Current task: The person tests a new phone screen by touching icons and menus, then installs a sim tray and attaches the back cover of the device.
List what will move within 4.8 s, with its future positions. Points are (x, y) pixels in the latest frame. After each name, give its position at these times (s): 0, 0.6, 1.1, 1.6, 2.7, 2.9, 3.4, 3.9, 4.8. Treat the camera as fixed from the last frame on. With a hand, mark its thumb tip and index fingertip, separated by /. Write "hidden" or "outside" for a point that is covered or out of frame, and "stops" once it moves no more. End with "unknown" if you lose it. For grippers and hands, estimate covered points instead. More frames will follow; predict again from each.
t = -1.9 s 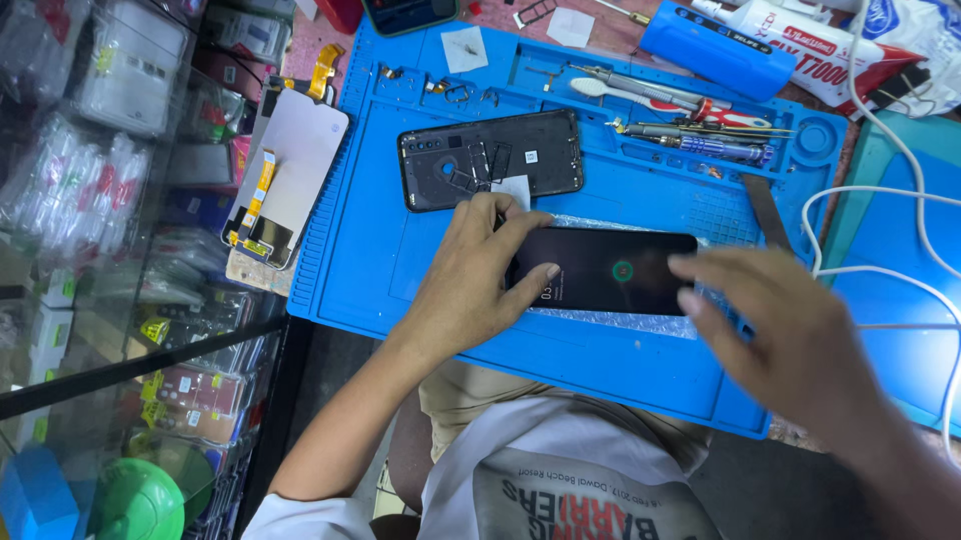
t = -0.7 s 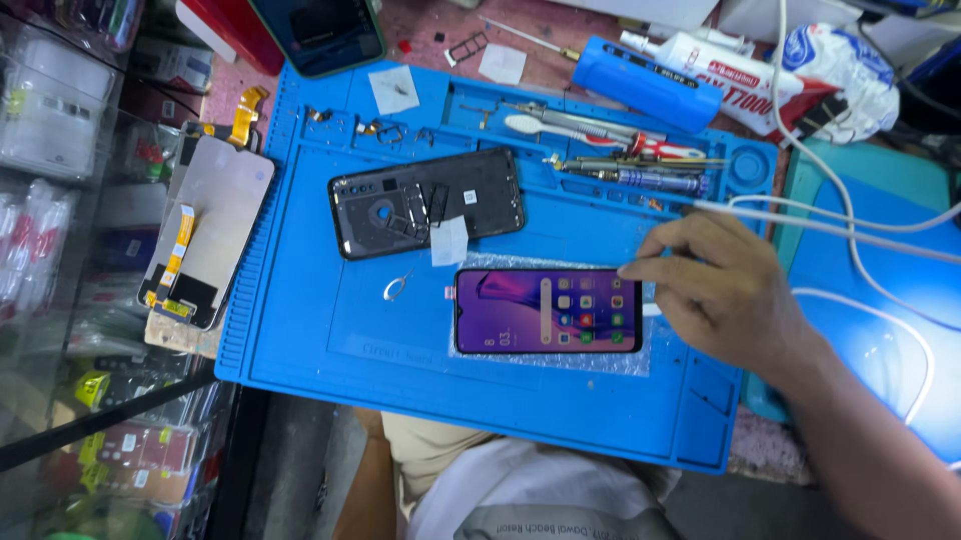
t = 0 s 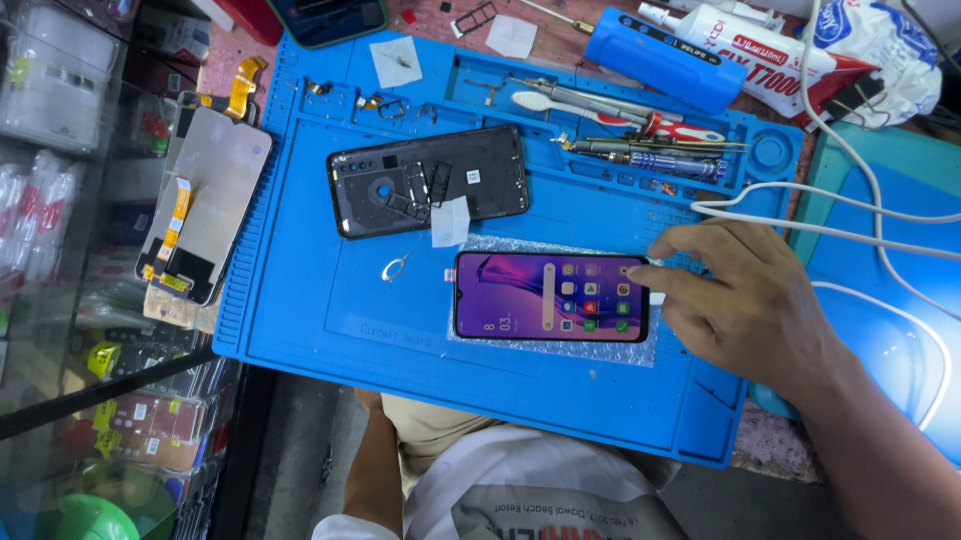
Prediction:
left hand: (370, 358)/(354, 355) (362, 368)/(345, 365) (507, 362)/(466, 298) (513, 344)/(471, 251) (512, 348)/(456, 246) (505, 345)/(456, 251) (505, 347)/(446, 252) (491, 348)/(433, 244) (486, 350)/(423, 243)
right hand: (671, 295)/(643, 281) (669, 294)/(636, 275) (666, 304)/(635, 270) (658, 328)/(623, 297) (629, 311)/(601, 294) (617, 331)/(586, 321) (589, 288)/(559, 274) (531, 293)/(504, 275) (498, 325)/(473, 294)

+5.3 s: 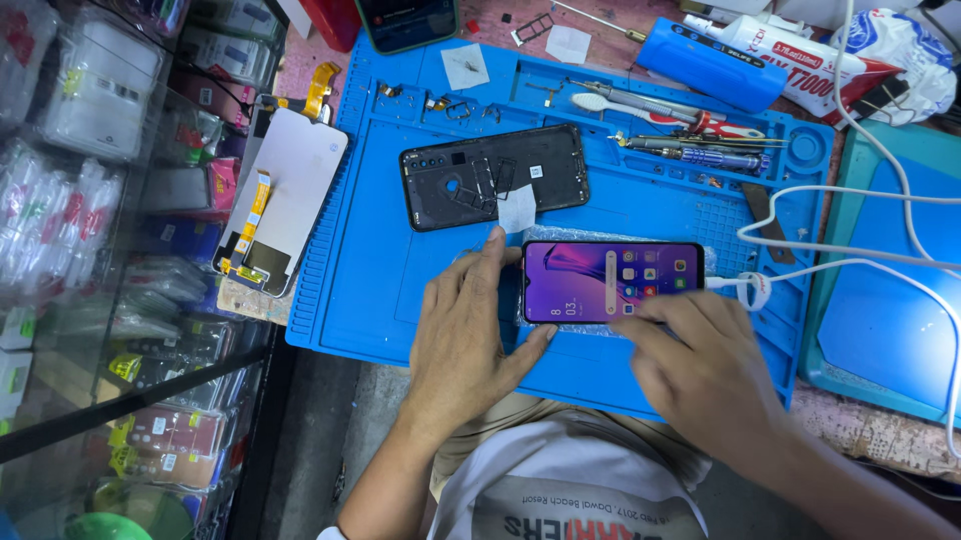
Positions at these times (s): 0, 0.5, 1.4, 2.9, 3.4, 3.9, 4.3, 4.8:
left hand: (548, 334)/(489, 230) (543, 340)/(482, 234) (547, 337)/(489, 235) (450, 373)/(431, 361) (461, 374)/(430, 351) (455, 364)/(431, 346) (438, 321)/(424, 303) (453, 302)/(434, 271)
right hand: (641, 356)/(621, 327) (713, 298)/(715, 242) (704, 323)/(677, 290) (729, 303)/(710, 286) (652, 364)/(693, 265) (658, 373)/(674, 331) (712, 313)/(670, 294) (608, 309)/(546, 295)

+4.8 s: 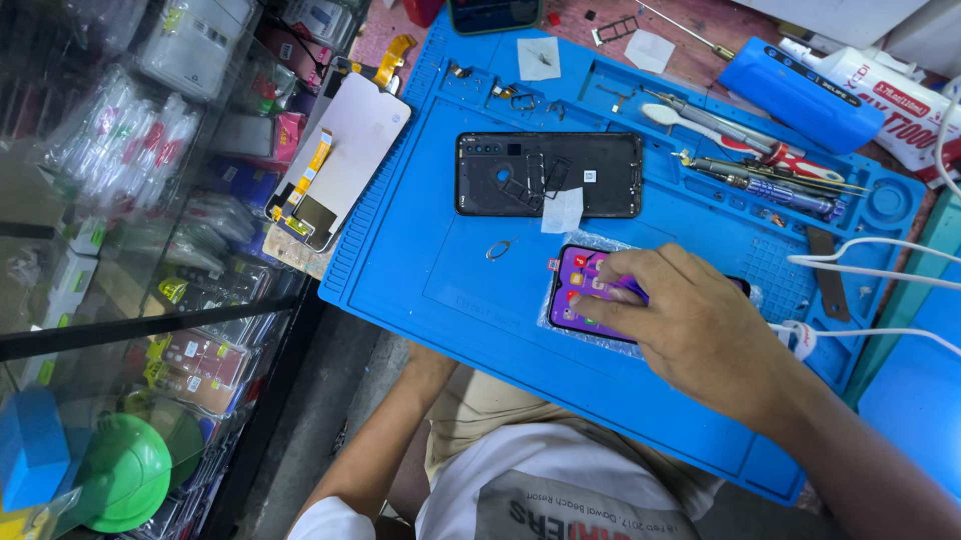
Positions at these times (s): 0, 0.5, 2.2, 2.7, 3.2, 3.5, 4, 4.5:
left hand: (486, 298)/(472, 265) (495, 254)/(483, 219) unknown
right hand: (641, 334)/(579, 309) (732, 314)/(721, 271) (784, 312)/(747, 286) (751, 313)/(716, 284) (731, 307)/(690, 281) (726, 315)/(682, 284) (759, 317)/(732, 308) (771, 334)/(736, 316)

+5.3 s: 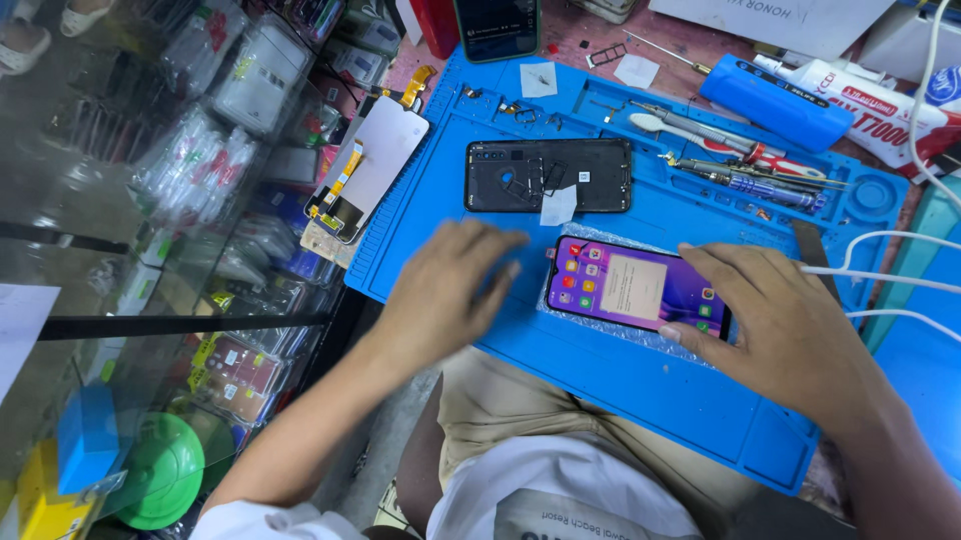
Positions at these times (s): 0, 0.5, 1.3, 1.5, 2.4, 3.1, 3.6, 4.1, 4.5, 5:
black SIM tray: (518, 191) hidden hidden hidden (706, 289) (696, 292) (728, 280) (731, 281) (722, 286) (731, 275)
black SIM tray: (535, 175) (535, 175) (535, 175) (535, 175) hidden hidden hidden hidden (474, 260) (471, 231)
left hand: (513, 271)/(521, 236) (518, 195)/(534, 151) (511, 196)/(525, 170) (513, 202)/(510, 186) (700, 305)/(717, 282) (697, 304)/(713, 281) (507, 194)/(567, 181) (514, 190)/(511, 176) (479, 273)/(478, 255) (470, 244)/(487, 228)
right hand: (675, 337)/(691, 253) (663, 353)/(688, 249) (678, 339)/(702, 253) (680, 337)/(704, 263) (721, 302)/(724, 270) (711, 304)/(718, 282) (735, 285)/(732, 262) (732, 282)/(733, 272) stops

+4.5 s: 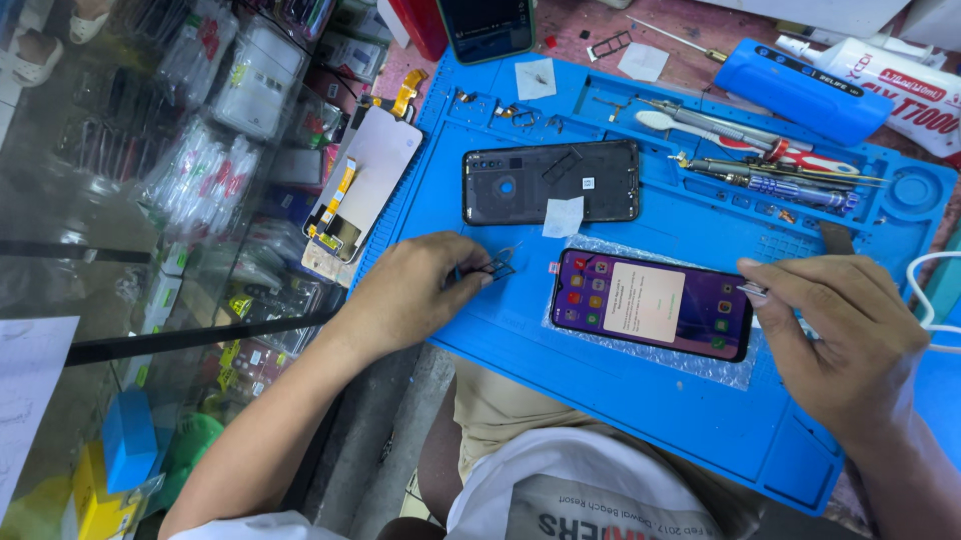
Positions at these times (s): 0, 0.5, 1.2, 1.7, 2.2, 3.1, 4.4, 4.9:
black SIM tray: (752, 288) (758, 273) (766, 259) (770, 251) (776, 260) (765, 257) (751, 279) (758, 272)
black SIM tray: (497, 272) (447, 273) stops
black SIM tray: (480, 268) (472, 238) (459, 239) (454, 242) (427, 232) (462, 264) (504, 268) hidden
left hand: (486, 283)/(485, 264) (475, 253)/(493, 233) (442, 229)/(475, 218) (436, 234)/(469, 226) (434, 243)/(447, 233) (451, 264)/(465, 256) (501, 280)/(497, 261) (553, 187)/(545, 173)
right hand: (762, 289)/(757, 269) (761, 284)/(760, 267) (781, 280)/(768, 263) (768, 284)/(776, 282) (776, 293)/(803, 246) (779, 274)/(769, 257) (755, 290)/(757, 274) (764, 286)/(765, 267)

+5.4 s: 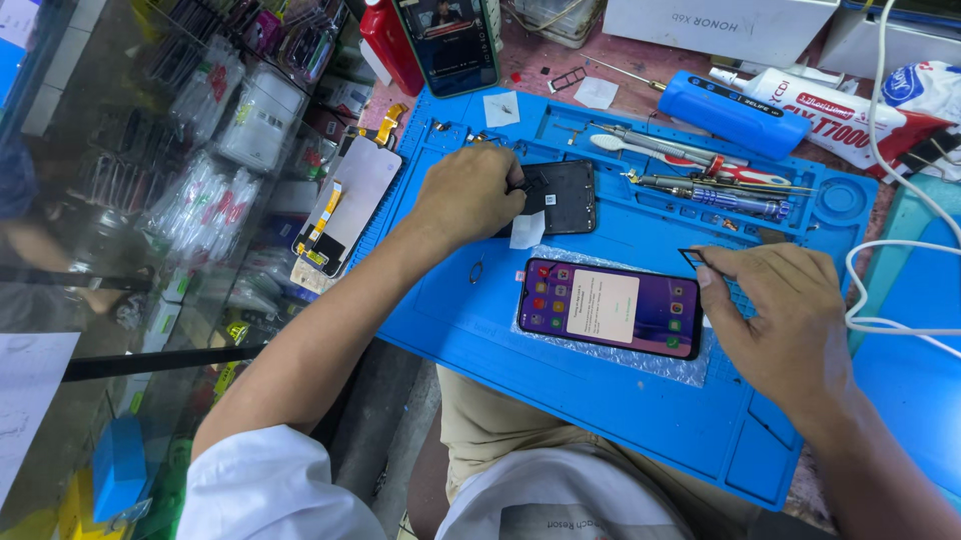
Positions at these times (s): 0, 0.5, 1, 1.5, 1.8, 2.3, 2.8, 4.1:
black phone back cover: (535, 198) (535, 198) (535, 198) (535, 198) (535, 198) (521, 195) (521, 186) (611, 321)
black SIM tray: (694, 260) (689, 257) (691, 243) (627, 162) (593, 120) (585, 115) stops
black SIM tray: hidden hidden (652, 213) (595, 112) (549, 111) (547, 128) stops
black SIM tray: (565, 192) (608, 207) (663, 225) (607, 123) (568, 117) (568, 134) stops
left hand: (513, 197)/(508, 184) (509, 199)/(512, 186) (656, 243)/(665, 207) (587, 134)/(579, 127) (539, 140)/(541, 101) (470, 239)/(475, 207) (459, 171)/(455, 170) (533, 364)/(538, 272)
right hand: (705, 276)/(706, 255) (701, 276)/(701, 256) (695, 266)/(695, 248) (643, 181)/(645, 173) (593, 163)/(603, 108) (639, 335)/(648, 261) (649, 353)/(646, 330) (661, 383)/(667, 304)

